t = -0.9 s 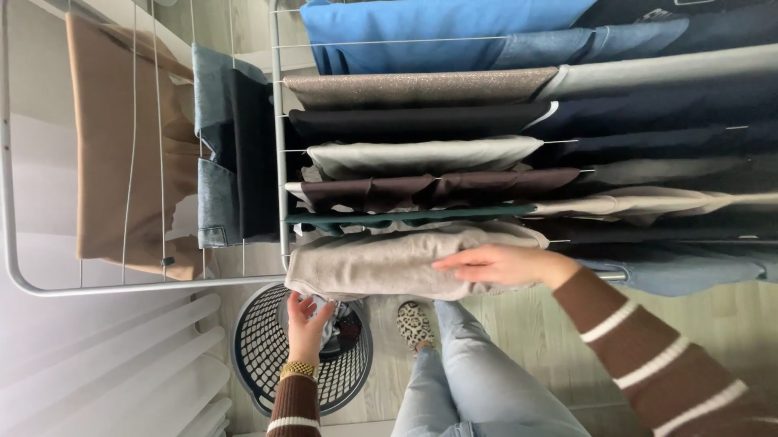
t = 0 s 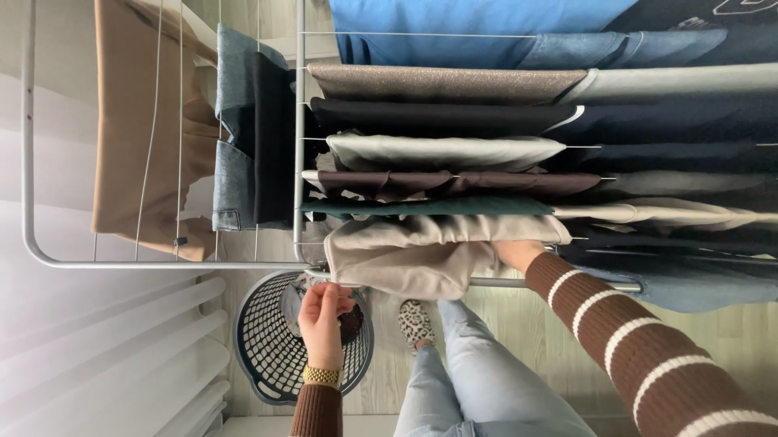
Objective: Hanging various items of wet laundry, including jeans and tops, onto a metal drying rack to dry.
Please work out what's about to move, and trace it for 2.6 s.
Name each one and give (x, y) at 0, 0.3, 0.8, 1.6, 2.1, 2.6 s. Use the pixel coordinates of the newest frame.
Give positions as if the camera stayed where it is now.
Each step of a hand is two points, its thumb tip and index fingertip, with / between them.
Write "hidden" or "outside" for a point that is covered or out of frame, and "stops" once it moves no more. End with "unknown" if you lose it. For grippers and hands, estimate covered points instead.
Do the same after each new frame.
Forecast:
light beige sweatpants: (425, 252) (424, 250) (414, 253) (394, 274) (398, 281) (398, 275)
left hand: (334, 287)/(339, 290) (321, 300)/(321, 297) (359, 295)/(336, 275) (370, 358)/(365, 343) outside/(392, 403) (348, 342)/(360, 320)
right hand: (510, 260)/(504, 262) (491, 261)/(478, 254) (451, 268)/(435, 253) (409, 263)/(395, 258) (429, 258)/(423, 264) (439, 261)/(442, 260)

